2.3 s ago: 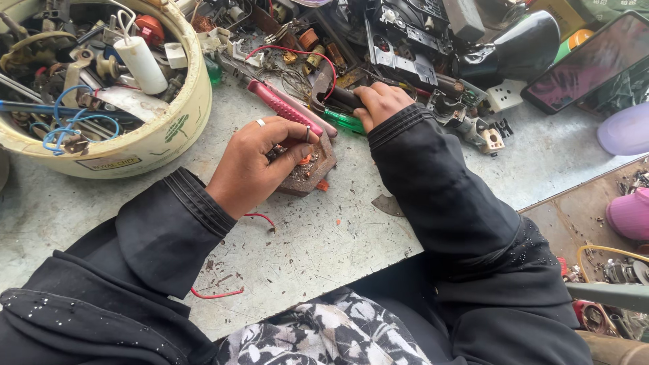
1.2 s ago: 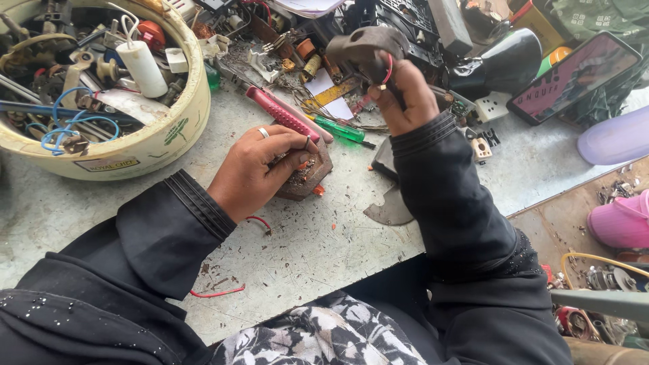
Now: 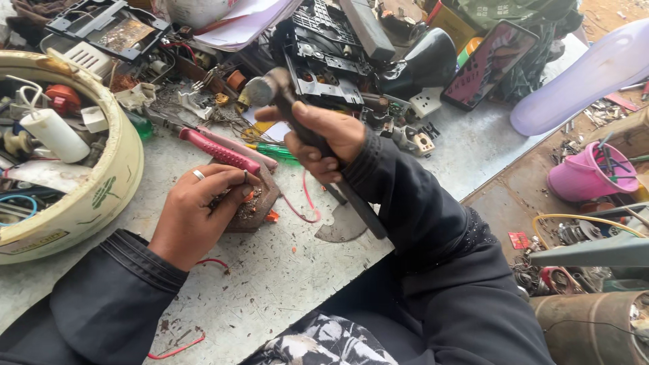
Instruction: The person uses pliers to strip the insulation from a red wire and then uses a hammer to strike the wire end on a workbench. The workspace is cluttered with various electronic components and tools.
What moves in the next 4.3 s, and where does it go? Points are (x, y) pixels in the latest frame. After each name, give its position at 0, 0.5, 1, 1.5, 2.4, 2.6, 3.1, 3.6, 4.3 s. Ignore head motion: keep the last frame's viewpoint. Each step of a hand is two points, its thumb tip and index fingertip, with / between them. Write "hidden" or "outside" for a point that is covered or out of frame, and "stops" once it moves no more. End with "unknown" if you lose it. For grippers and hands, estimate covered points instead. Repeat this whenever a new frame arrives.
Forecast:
claw hammer: (296, 114) (284, 124) (326, 129) (359, 115) (336, 123) (335, 123) (329, 124) (335, 132) (307, 146)
long red wire: (310, 208) (286, 222) (292, 223) (287, 225) (294, 223) (295, 222) (295, 222) (294, 221) (288, 230)
thin metal pin: (245, 176) (241, 176) (268, 172) (275, 166) (273, 171) (275, 171) (272, 172) (270, 173) (248, 179)
left hand: (241, 193)/(249, 180) (238, 194)/(247, 179) (259, 189)/(266, 174) (263, 189)/(272, 172) (267, 190)/(273, 177) (267, 192)/(272, 175) (261, 195)/(269, 177) (263, 193)/(267, 179) (243, 195)/(251, 183)
right hand: (298, 101)/(258, 120) (286, 157)/(286, 118) (324, 159)/(319, 136) (346, 144)/(346, 119) (334, 151)/(336, 124) (334, 154)/(335, 126) (332, 154)/(335, 125) (326, 166)/(324, 140) (304, 176)/(304, 142)

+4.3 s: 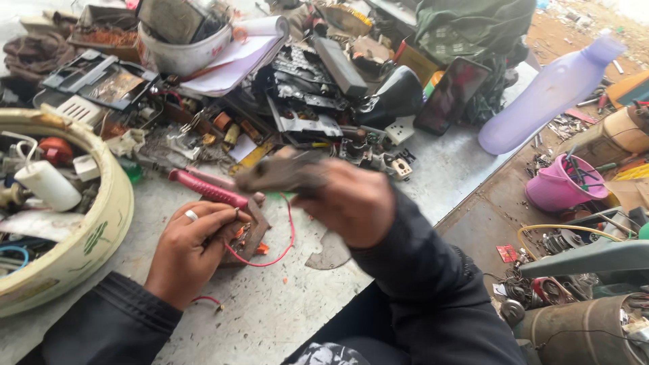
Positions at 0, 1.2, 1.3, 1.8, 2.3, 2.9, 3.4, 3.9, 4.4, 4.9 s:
claw hammer: (292, 177) (302, 145) (292, 148) (275, 159) (278, 160) (302, 196) (307, 247) (307, 214) (307, 201) (329, 126)
long red wire: (279, 260) (281, 256) (279, 256) (277, 259) (279, 260) (279, 257) (283, 290) stops
thin metal pin: (237, 213) (253, 206) (250, 206) (235, 213) (243, 214) (250, 203) (252, 203) (253, 202) (254, 202) (260, 201)
left hand: (233, 229)/(240, 217) (247, 226)/(250, 215) (243, 228)/(246, 217) (232, 230)/(240, 220) (242, 227)/(246, 216) (250, 222)/(253, 211) stops
right hand: (291, 206)/(290, 175) (304, 172)/(308, 144) (296, 175)/(297, 146) (281, 187)/(280, 152) (286, 188)/(283, 154) (318, 216)/(302, 201) (331, 255)/(304, 241) (330, 228)/(308, 210) (326, 215)/(307, 199) (316, 162)/(309, 134)

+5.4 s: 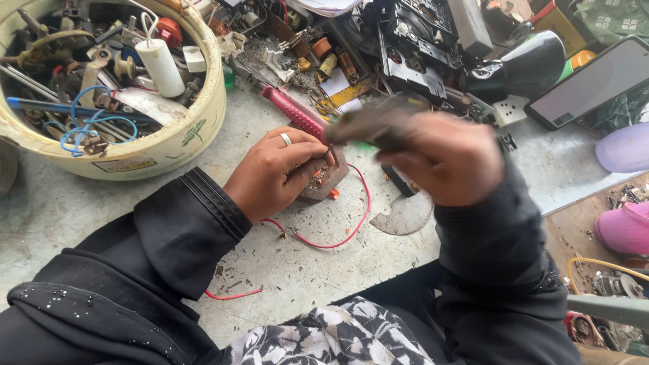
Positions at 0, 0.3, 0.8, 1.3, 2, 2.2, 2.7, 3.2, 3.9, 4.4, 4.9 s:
claw hammer: (377, 126) (512, 73) (373, 131) (468, 98) (328, 107) (331, 108) (349, 107) (330, 139) (320, 149) (310, 152) (312, 149)
thin metal pin: (331, 149) (332, 150) (329, 148) (330, 148) (310, 135) (282, 123) hidden hidden hidden hidden hidden
left hand: (316, 169)/(326, 154) (315, 170)/(325, 156) (314, 169)/(324, 155) (315, 167)/(323, 153) (306, 151)/(315, 131) (281, 137)/(295, 109) (297, 156)/(294, 147) (297, 117)/(310, 103) (316, 169)/(315, 111) (310, 175)/(310, 126) (316, 173)/(313, 124)
right hand: (386, 151)/(388, 131) (452, 124)/(449, 104) (390, 159)/(376, 136) (433, 133)/(436, 102) (353, 123)/(336, 85) (347, 121)/(330, 90) (373, 134)/(371, 89) (349, 164)/(342, 123) (342, 169)/(326, 135) (328, 172)/(317, 134) (335, 175)/(326, 133)

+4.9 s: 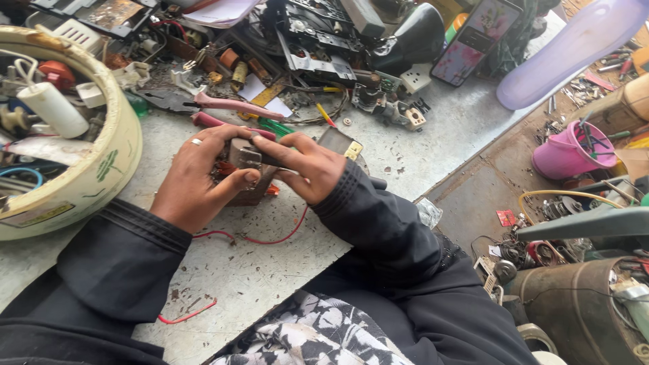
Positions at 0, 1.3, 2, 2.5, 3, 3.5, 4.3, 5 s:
claw hammer: (249, 156) (265, 133) (279, 170) (272, 183) (269, 184) (270, 180) stops
left hand: (259, 178)/(245, 133) (275, 181)/(228, 91) (261, 191)/(247, 139) (251, 204)/(237, 151) (248, 207)/(233, 152) (249, 203)/(236, 149) stops
right hand: (280, 175)/(258, 138) (294, 154)/(271, 129) (430, 75)/(450, 86) (434, 78)/(462, 92) (437, 77)/(460, 98) (449, 68)/(464, 88) (450, 61)/(464, 86) (457, 60)/(463, 90)

